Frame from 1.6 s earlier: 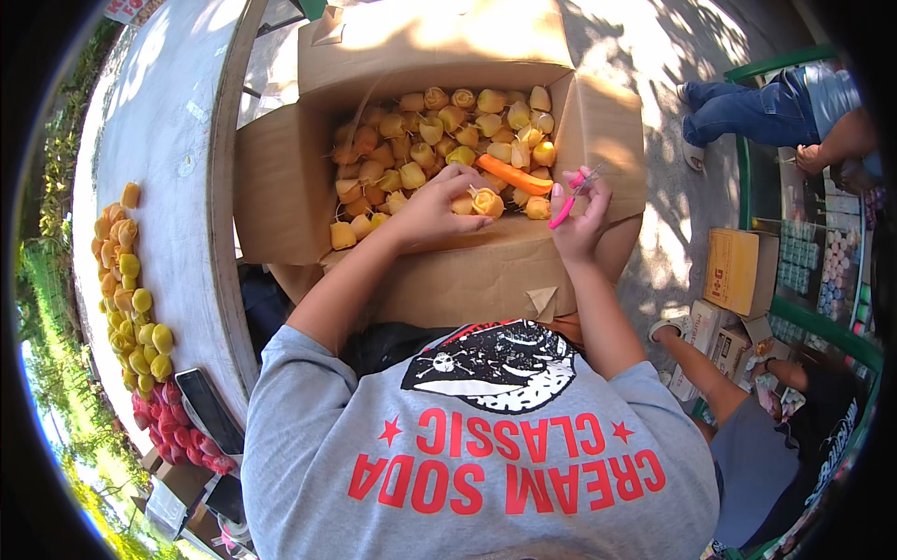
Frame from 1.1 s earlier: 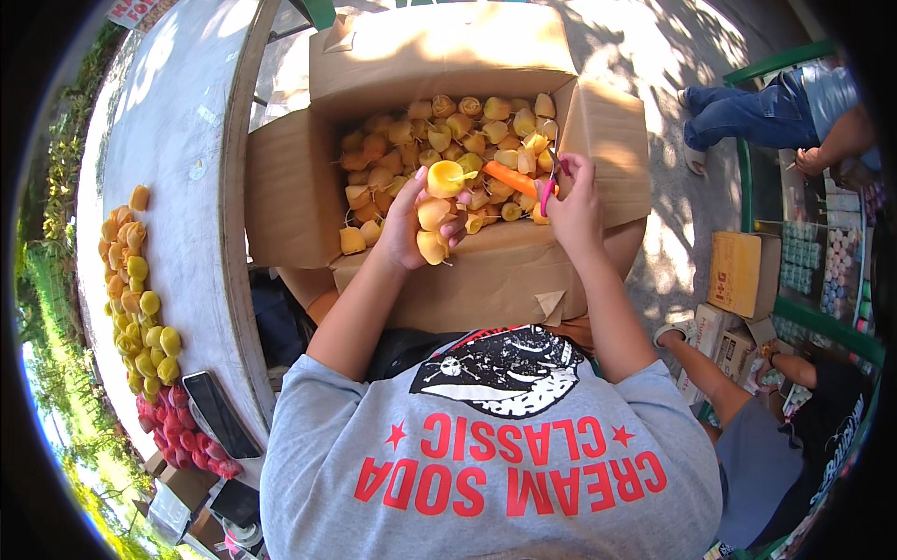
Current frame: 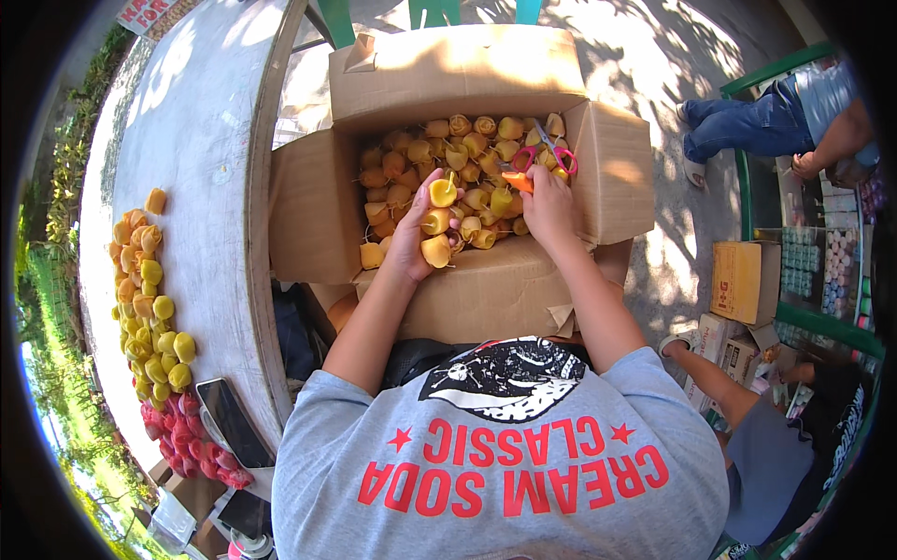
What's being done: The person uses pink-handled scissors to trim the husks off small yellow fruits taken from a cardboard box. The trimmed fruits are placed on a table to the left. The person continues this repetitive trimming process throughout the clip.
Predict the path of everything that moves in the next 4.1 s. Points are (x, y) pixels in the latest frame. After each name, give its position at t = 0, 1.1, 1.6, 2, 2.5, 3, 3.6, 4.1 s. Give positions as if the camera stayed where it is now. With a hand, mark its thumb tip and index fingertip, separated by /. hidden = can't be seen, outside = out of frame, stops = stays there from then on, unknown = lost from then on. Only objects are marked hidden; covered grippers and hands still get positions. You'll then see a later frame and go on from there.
orange utility knife: (524, 183) (487, 215) (501, 203) (478, 212) (514, 202) (502, 211) (499, 220) (491, 225)
pair of yellow-orange fruit-like pieces: hidden hidden hidden hidden hidden (433, 195) (448, 224) (457, 230)
left hand: (421, 185)/(445, 178) (437, 189)/(455, 202) (410, 186)/(440, 200) (422, 186)/(449, 204) (417, 197)/(440, 192) (438, 196)/(424, 176) (440, 185)/(458, 198) (446, 196)/(464, 211)
right hand: (527, 193)/(527, 178) (487, 218)/(493, 210) (493, 208)/(501, 200) (478, 213)/(486, 205) (504, 206)/(517, 204) (489, 215)/(502, 209) (485, 220)/(497, 211) (487, 230)/(493, 218)

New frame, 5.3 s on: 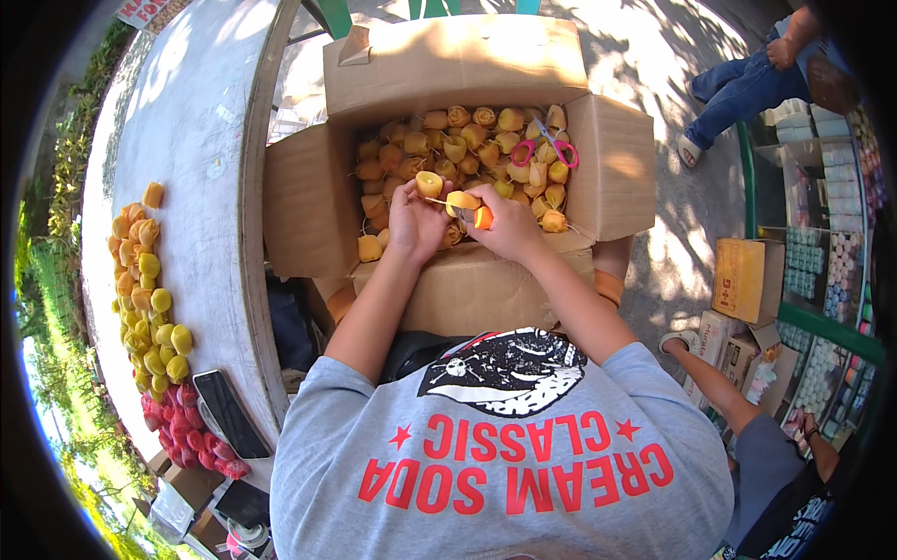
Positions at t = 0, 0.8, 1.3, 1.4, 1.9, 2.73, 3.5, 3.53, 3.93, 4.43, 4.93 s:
pink-handled scissors: (547, 141) (547, 141) (547, 141) (547, 141) (545, 138) (490, 196) (474, 218) (474, 216) (479, 212) (473, 205) (488, 198)
orange utility knife: (484, 218) (488, 222) (490, 220) (489, 218) (519, 214) stops
pair of yellow-orange fruit-like pieces: (444, 195) (452, 217) (454, 222) (454, 218) (434, 199) (430, 204) (439, 226) (439, 226) (439, 222) (453, 194) (456, 195)
left hand: (406, 179)/(427, 181) (444, 180)/(463, 204) (451, 189)/(467, 215) (453, 191)/(468, 216) (416, 171)/(441, 178) (430, 189)/(437, 169) (439, 193)/(459, 187) (438, 192)/(458, 187) (434, 184)/(463, 191) (436, 180)/(442, 162) (458, 191)/(448, 171)
right hand: (458, 225)/(467, 194) (478, 218)/(492, 212) (486, 219)/(493, 212) (494, 209)/(502, 205) (511, 168)/(532, 149) (490, 209)/(485, 186) (476, 215)/(466, 221) (479, 214)/(467, 222) (493, 205)/(469, 216) (457, 223)/(474, 198) (473, 208)/(487, 193)

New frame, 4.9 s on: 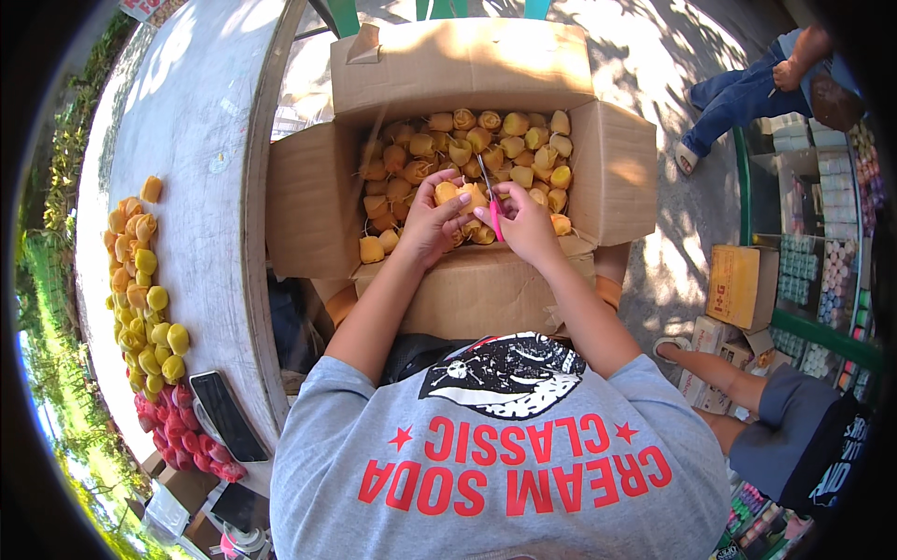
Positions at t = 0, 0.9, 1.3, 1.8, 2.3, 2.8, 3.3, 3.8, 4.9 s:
pink-handled scissors: (492, 202) (483, 235) (483, 229) (485, 224) (483, 225) (482, 225) (495, 209) (455, 196) (479, 224)
pair of yellow-orange fruit-like pieces: (460, 197) (450, 219) (447, 215) (453, 214) (449, 216) (450, 216) (463, 221) (391, 192) (441, 215)
left hand: (462, 194)/(452, 173) (441, 184)/(464, 186) (435, 180)/(460, 192) (438, 178)/(468, 198) (440, 179)/(466, 204) (441, 178)/(467, 201) (458, 196)/(474, 202) (403, 181)/(396, 173) (444, 185)/(446, 194)
right hand: (477, 211)/(491, 196) (474, 252)/(483, 237) (476, 233)/(469, 237) (473, 226)/(480, 237) (466, 228)/(473, 237) (468, 227)/(476, 239) (476, 213)/(483, 219) (460, 208)/(471, 194) (460, 236)/(471, 226)

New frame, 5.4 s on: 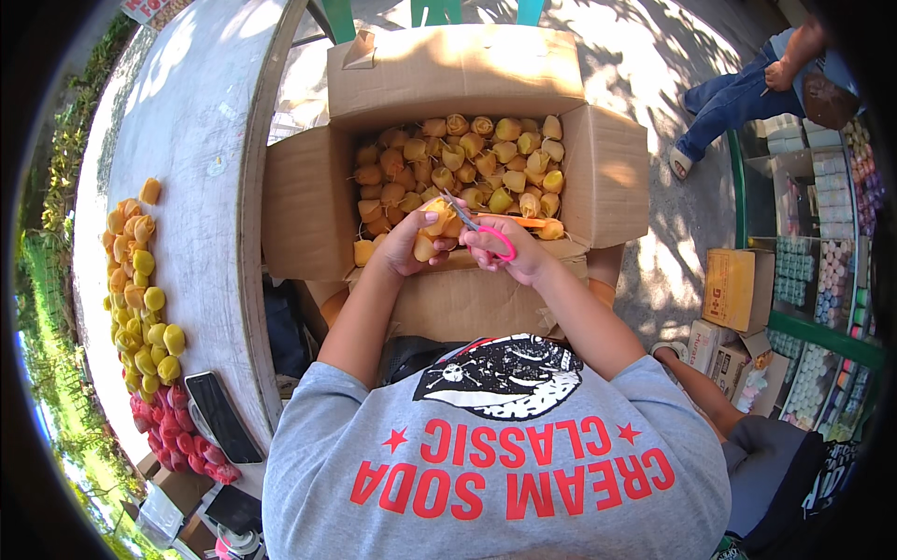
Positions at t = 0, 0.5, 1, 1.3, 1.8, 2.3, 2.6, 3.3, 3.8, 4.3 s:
pink-handled scissors: (476, 228) (473, 223) (502, 204) (506, 204) (504, 210) (497, 208) (487, 211) (545, 203) (570, 211) (569, 207)
pair of yellow-orange fruit-like pieces: (432, 230) (436, 229) (446, 213) (448, 215) (109, 163) hidden hidden hidden hidden hidden
left hand: (430, 212)/(460, 201) (440, 204)/(462, 207) (457, 214)/(439, 176) (467, 223)/(451, 203) (120, 147)/(106, 155) (113, 244)/(100, 255) (107, 203)/(86, 213) (505, 194)/(513, 170) (520, 192)/(523, 173) (530, 196)/(532, 173)
right hand: (465, 234)/(465, 241) (461, 225)/(465, 233) (493, 195)/(487, 204) (490, 199)/(489, 204) (489, 205)/(487, 208) (480, 209)/(480, 212) (468, 212)/(468, 212) (534, 201)/(556, 187) (556, 196)/(577, 214) (552, 199)/(574, 216)

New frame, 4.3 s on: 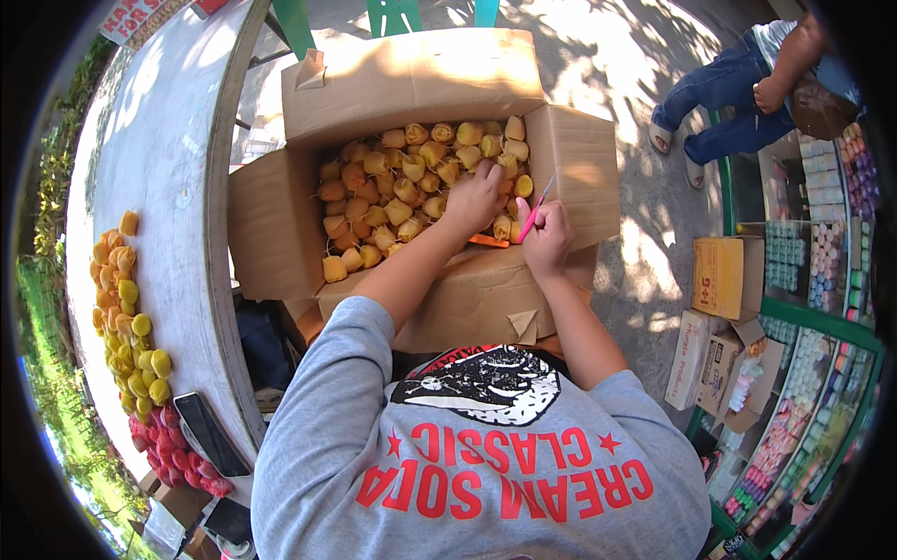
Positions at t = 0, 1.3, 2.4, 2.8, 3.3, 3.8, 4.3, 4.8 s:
left hand: (499, 200)/(499, 177) (501, 209)/(498, 201) (496, 206)/(493, 194) (492, 206)/(488, 183) (448, 186)/(468, 182) (498, 199)/(513, 174) (452, 206)/(452, 189) (505, 208)/(501, 182)

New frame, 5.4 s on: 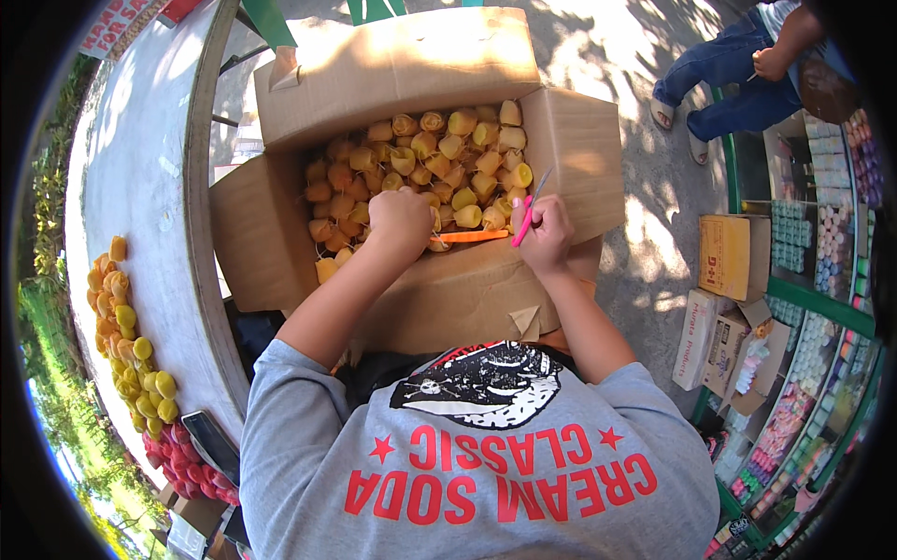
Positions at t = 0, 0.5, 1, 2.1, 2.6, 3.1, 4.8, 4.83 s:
yellow-orange fruit-like piece with string: hidden hidden hidden hidden (482, 175) (439, 205) (349, 214) (347, 212)
left hand: (425, 219)/(412, 215) (491, 189)/(482, 162) (457, 210)/(471, 182) (502, 182)/(495, 167) (487, 187)/(481, 153) (416, 203)/(426, 183) (361, 209)/(350, 206) (360, 209)/(348, 206)
right hand: (514, 201)/(537, 218) (514, 199)/(535, 217) (512, 201)/(534, 217) (512, 200)/(534, 216) (511, 201)/(532, 217) (505, 196)/(524, 207) (406, 176)/(404, 137) (406, 177)/(407, 137)

